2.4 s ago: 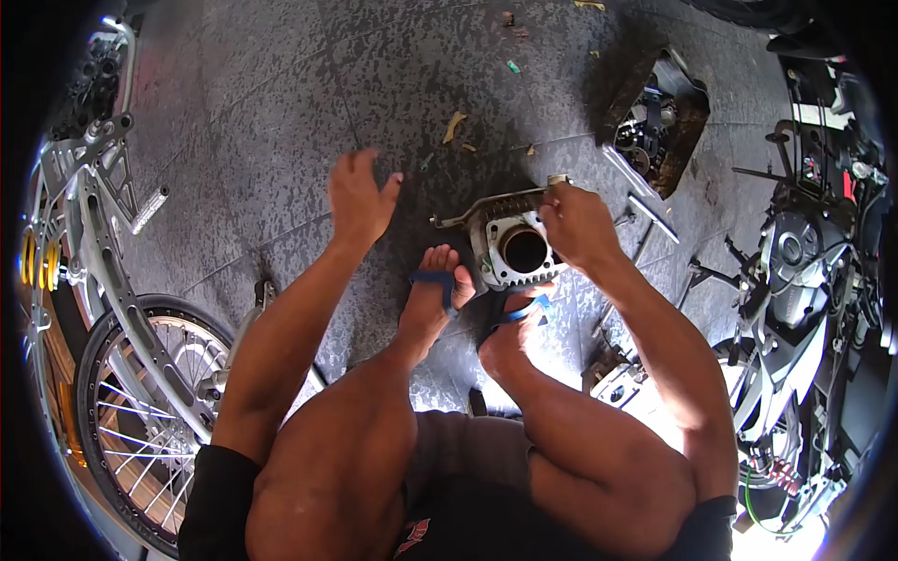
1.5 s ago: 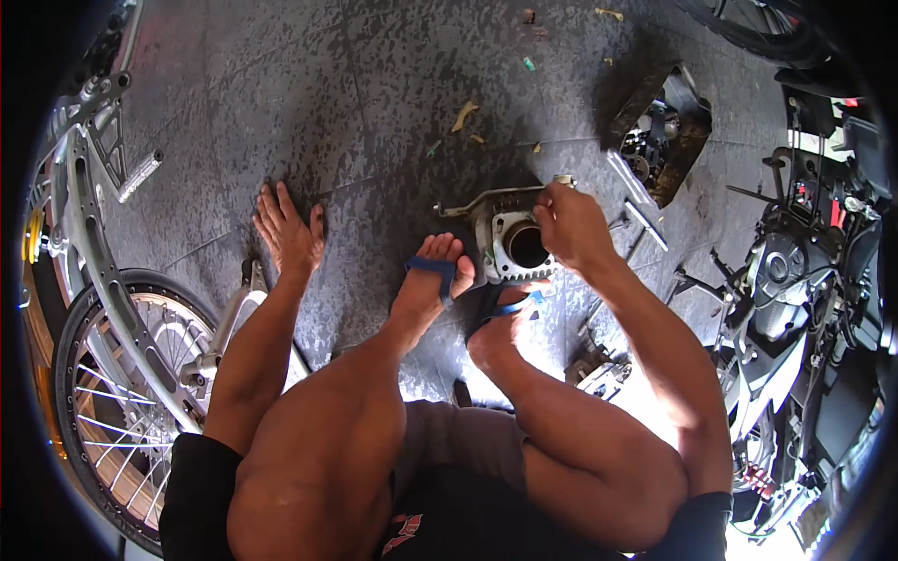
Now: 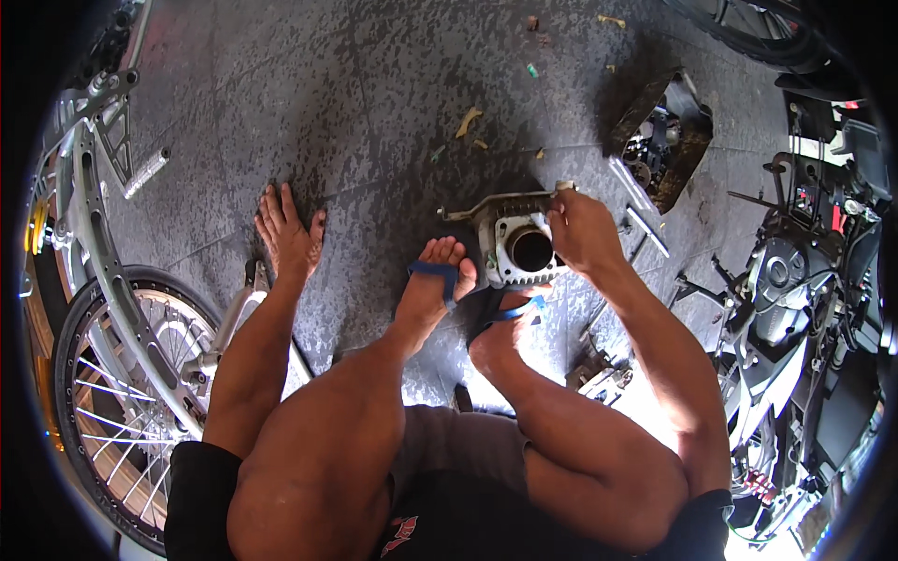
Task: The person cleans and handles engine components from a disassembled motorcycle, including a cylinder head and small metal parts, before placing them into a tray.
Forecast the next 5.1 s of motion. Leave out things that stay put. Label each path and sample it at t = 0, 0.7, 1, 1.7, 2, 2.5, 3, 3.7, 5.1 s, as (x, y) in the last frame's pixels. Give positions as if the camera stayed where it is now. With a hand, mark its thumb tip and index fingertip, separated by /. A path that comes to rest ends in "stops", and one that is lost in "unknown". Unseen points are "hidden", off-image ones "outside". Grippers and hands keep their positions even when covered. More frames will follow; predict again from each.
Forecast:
small metal scraper blade: hidden hidden hidden hidden hidden (548, 207) (562, 197) (586, 180) (598, 157)
right hand: (548, 210)/(551, 206) (545, 209)/(550, 207) (549, 211)/(552, 210) (540, 207)/(545, 204) (534, 211)/(537, 208) (552, 209)/(554, 205) (536, 213)/(538, 211) (592, 176)/(585, 184) (603, 162)/(592, 157)

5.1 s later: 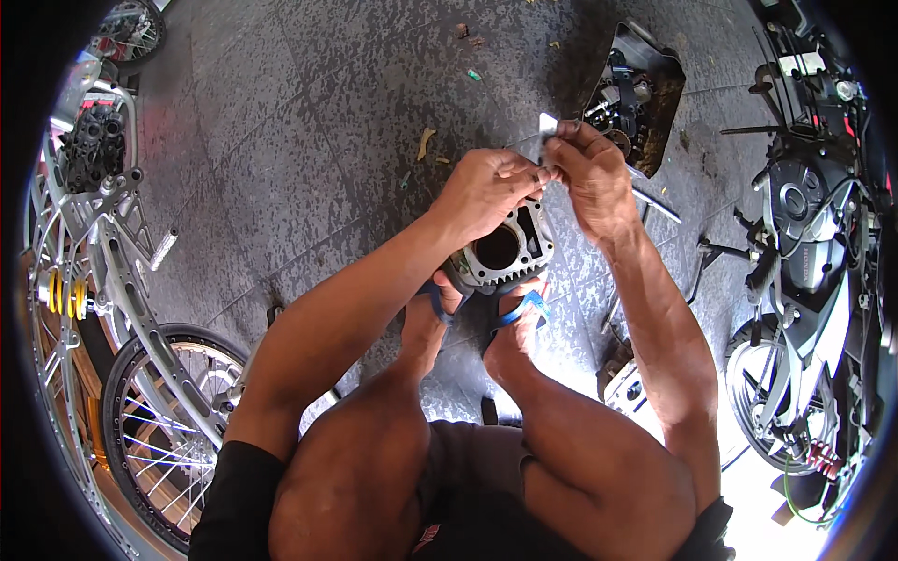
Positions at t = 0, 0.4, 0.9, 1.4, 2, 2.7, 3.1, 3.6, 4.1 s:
small metal scraper blade: (547, 136) (530, 204) (534, 227) (535, 237) (537, 245) (537, 226) (543, 238) (536, 233) (547, 250)
left hand: (544, 173)/(546, 178) (472, 191)/(468, 188) (448, 183)/(447, 182) (419, 192)/(423, 190) (422, 197)/(420, 194) (516, 276)/(505, 191) stops
right hand: (552, 139)/(543, 137) (544, 200)/(539, 195) (549, 222)/(543, 218) (550, 233)/(547, 229) (551, 241)/(546, 237) (549, 225)/(547, 222) (556, 233)/(553, 230) (552, 229)/(547, 225) (561, 246)/(554, 239)

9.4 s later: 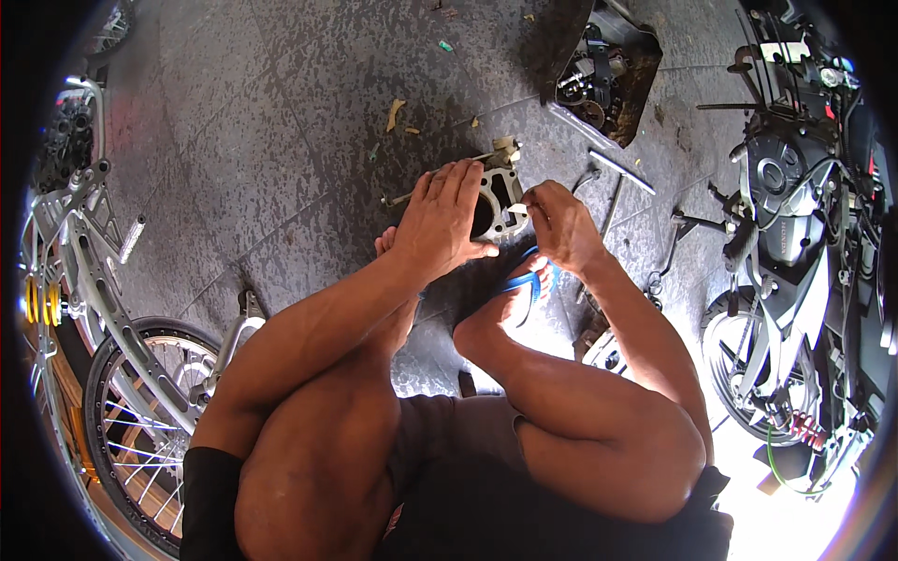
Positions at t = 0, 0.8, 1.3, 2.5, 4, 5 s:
small metal scraper blade: (518, 208) (522, 208) (522, 205) (531, 208) (556, 196) (558, 222)
right hand: (537, 206)/(533, 200) (540, 209)/(534, 204) (544, 208)/(537, 202) (539, 214)/(535, 207) (563, 204)/(563, 200) (553, 227)/(544, 225)

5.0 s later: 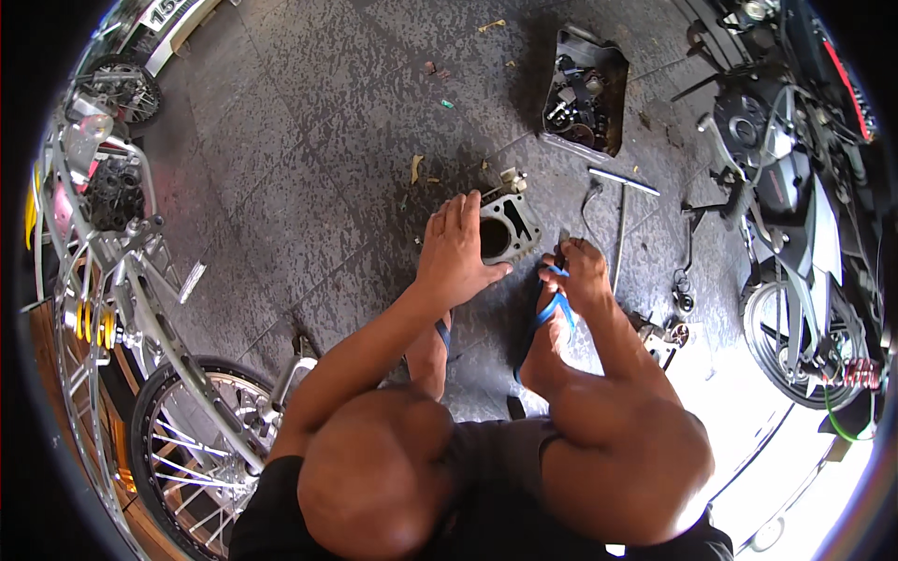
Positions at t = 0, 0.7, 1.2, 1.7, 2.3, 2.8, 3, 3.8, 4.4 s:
small metal scraper blade: (564, 238) (534, 191) (525, 199) (530, 200) (520, 209) (520, 201) (522, 199) (516, 211) (526, 204)
left hand: (498, 264)/(471, 195) (503, 265)/(448, 209) (505, 275)/(472, 190) stops
right hand: (559, 242)/(553, 244) (543, 191)/(544, 193) (529, 200)/(530, 197) (529, 207)/(530, 203) stops

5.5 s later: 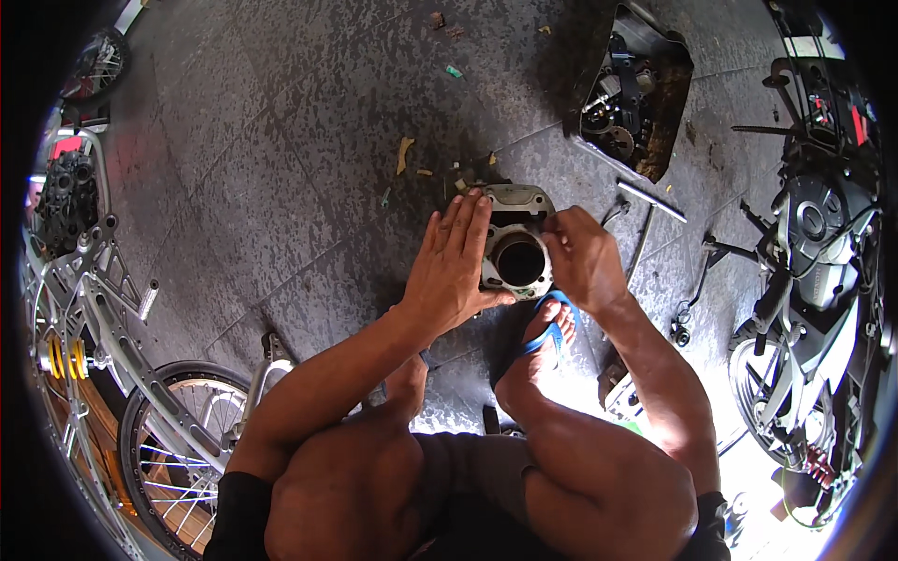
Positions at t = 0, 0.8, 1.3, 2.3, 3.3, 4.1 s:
small metal scraper blade: (542, 229) (539, 225) (551, 189) (544, 228) (554, 229) (539, 252)
left hand: (505, 297)/(484, 199) (509, 299)/(486, 199) (508, 302)/(451, 219) (510, 297)/(499, 192) (510, 294)/(506, 195) unknown
right hand: (550, 231)/(553, 225) (546, 233)/(548, 224) (562, 187)/(557, 185) (552, 242)/(555, 235) (560, 235)/(564, 230) (546, 256)/(552, 250)

